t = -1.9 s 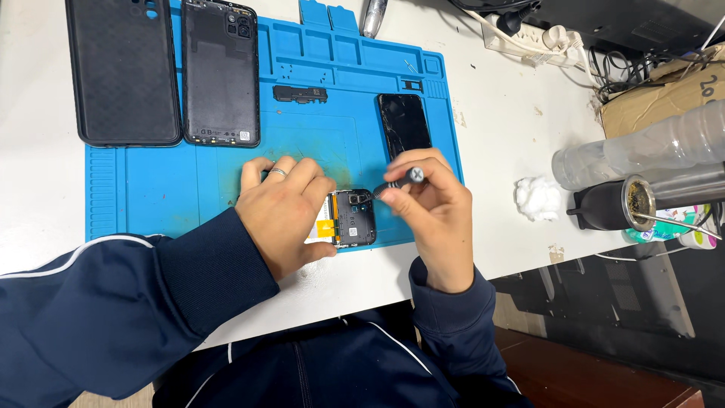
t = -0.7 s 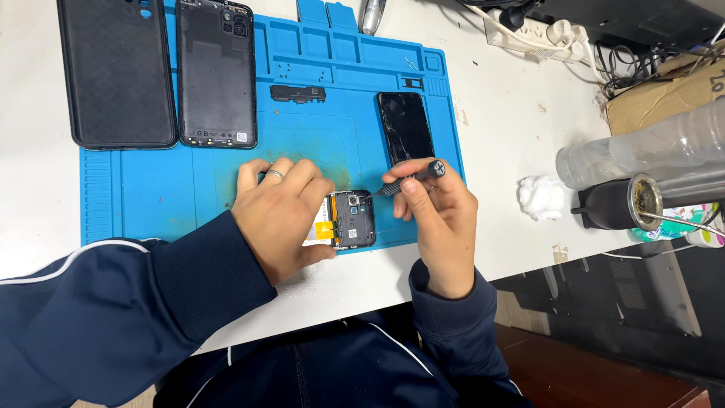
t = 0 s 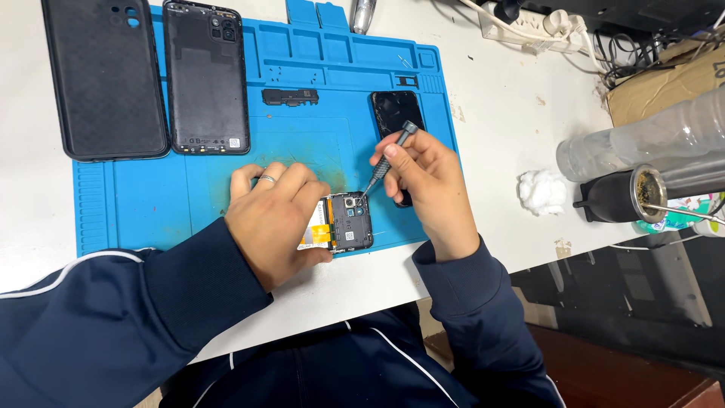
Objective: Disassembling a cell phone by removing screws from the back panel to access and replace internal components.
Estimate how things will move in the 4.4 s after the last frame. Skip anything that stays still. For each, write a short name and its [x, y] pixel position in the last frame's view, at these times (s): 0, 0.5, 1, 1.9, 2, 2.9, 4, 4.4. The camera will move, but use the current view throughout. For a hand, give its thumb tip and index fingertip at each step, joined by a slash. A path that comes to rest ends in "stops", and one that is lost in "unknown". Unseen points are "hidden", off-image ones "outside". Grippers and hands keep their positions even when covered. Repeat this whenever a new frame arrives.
grey precision screwdriver: [385, 162] [385, 163] [410, 153] [453, 178] [452, 178] [407, 185] [410, 180] [418, 178]
left hand: [322, 259]/[323, 193] [321, 259]/[321, 194] [331, 249]/[327, 191] [336, 210]/[351, 208] [337, 207]/[351, 207] [334, 208]/[342, 197] [332, 212]/[341, 200] [352, 199]/[353, 202]
right hand: [386, 144]/[376, 146] [391, 141]/[377, 147] [419, 139]/[404, 135] [463, 170]/[451, 163] [461, 170]/[449, 162] [401, 186]/[394, 177] [410, 172]/[401, 167] [419, 171]/[412, 164]

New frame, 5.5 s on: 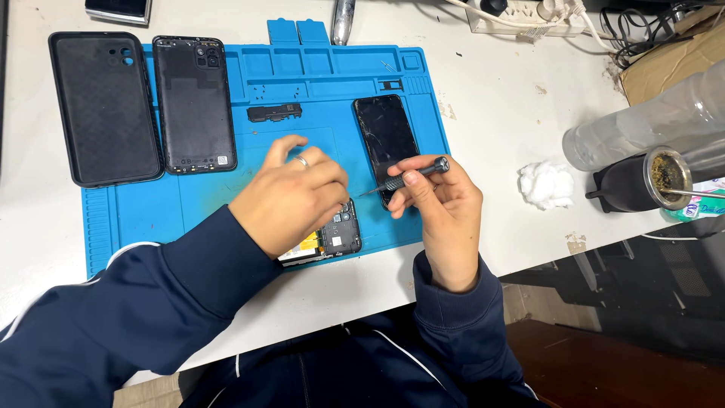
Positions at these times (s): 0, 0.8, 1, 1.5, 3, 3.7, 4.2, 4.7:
grey precision screwdriver: [403, 179] [404, 179] [407, 179] [407, 184] [382, 175] [367, 178] [368, 179] [362, 183]
left hand: [337, 202]/[334, 203] [345, 202]/[342, 209] [338, 186]/[338, 186] [290, 74]/[287, 88] [304, 266]/[299, 205] stops
right hand: [408, 169]/[401, 165] [409, 169]/[400, 165] [410, 170]/[403, 167] [413, 174]/[404, 172] [375, 178]/[378, 167] [363, 184]/[356, 169] [364, 176]/[353, 176] [358, 178]/[350, 172]

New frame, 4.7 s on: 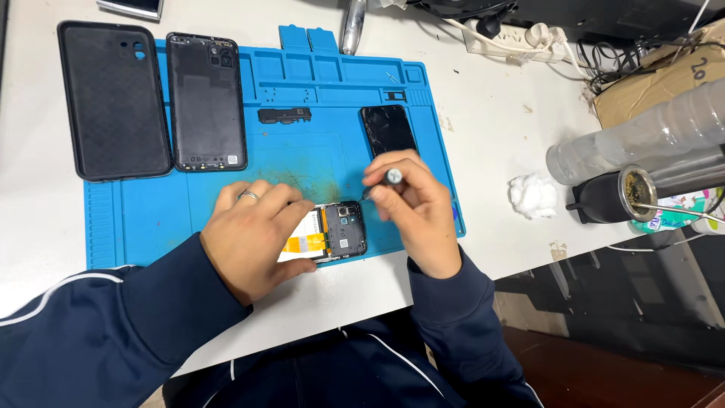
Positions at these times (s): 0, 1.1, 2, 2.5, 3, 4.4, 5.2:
grey precision screwdriver: [382, 186] [381, 175] [388, 177] [388, 181] [390, 178] [399, 178] [397, 178]
right hand: [379, 180]/[370, 175] [388, 171]/[376, 167] [388, 174]/[376, 171] [388, 176]/[391, 170] [390, 172]/[383, 158] [396, 177]/[398, 169] [390, 178]/[395, 170]

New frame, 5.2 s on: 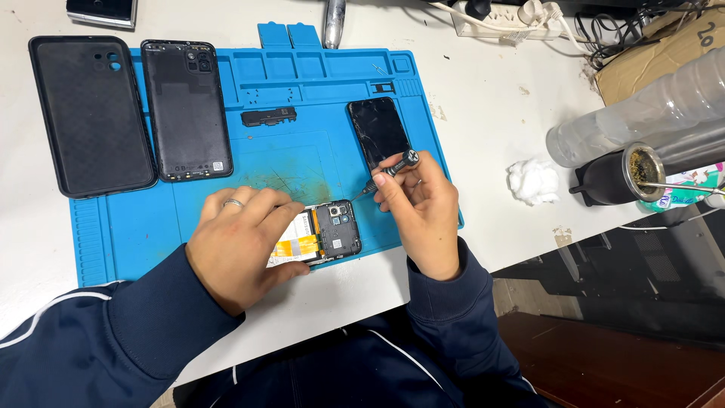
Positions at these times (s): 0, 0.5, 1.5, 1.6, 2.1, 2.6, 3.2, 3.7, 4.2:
grey precision screwdriver: [386, 175] [386, 173] [408, 178] [421, 175] [483, 187] [487, 190] [481, 187] [387, 164] [363, 167]
left hand: [301, 270]/[299, 211] [300, 268]/[300, 211] [301, 267]/[302, 209] [308, 256]/[309, 208] [357, 209]/[363, 205] [296, 83]/[293, 88] [291, 99]/[286, 100] [327, 265]/[319, 212] [327, 263]/[319, 208]
right hand: [379, 175]/[383, 166] [379, 176]/[383, 167] [411, 170]/[411, 168] [426, 168]/[427, 164] [492, 183]/[496, 183] [499, 187]/[501, 185] [490, 187]/[493, 179] [380, 171]/[383, 157] [358, 172]/[359, 159]

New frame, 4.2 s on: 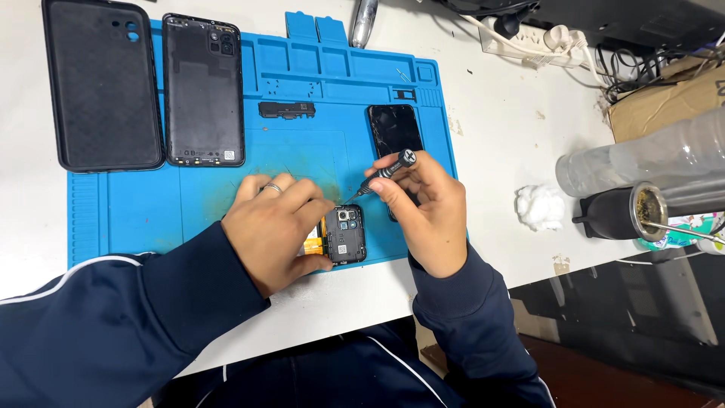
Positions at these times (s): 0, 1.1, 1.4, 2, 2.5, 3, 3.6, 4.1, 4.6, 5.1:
right hand: [374, 181]/[376, 168] [372, 190]/[352, 179] [378, 182]/[366, 164] [368, 191]/[371, 161] [367, 183]/[361, 178] [372, 178]/[370, 173] [375, 175]/[361, 164] [369, 178]/[361, 168] [363, 179]/[363, 168] [377, 167]/[374, 159]

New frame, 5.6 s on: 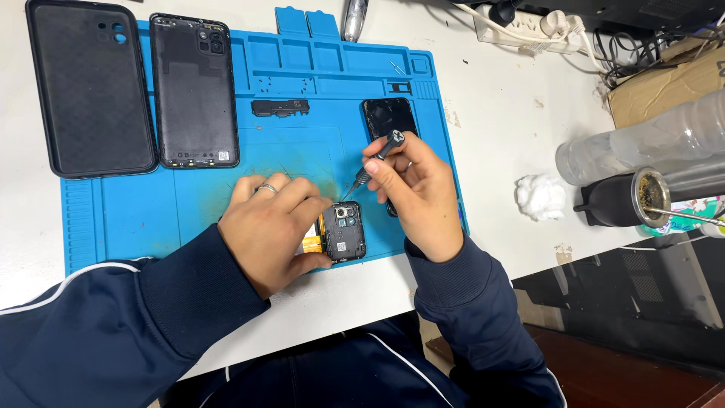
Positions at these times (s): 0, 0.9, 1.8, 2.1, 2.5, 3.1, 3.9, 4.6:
grey precision screwdriver: [372, 167] [369, 159] [412, 152] [437, 158] [465, 160] [462, 163] [368, 174] [357, 179]
left hand: [324, 264]/[324, 207] [326, 265]/[325, 208] [330, 192]/[332, 187] [332, 188]/[333, 188] [311, 106]/[312, 111] [299, 82]/[297, 81] [319, 259]/[308, 212] [319, 259]/[308, 212]
right hand: [371, 163]/[368, 155] [369, 146]/[363, 145] [421, 138]/[411, 132] [448, 143]/[437, 137] [482, 148]/[469, 143] [477, 152]/[466, 144] [365, 175]/[362, 164] [355, 181]/[353, 168]

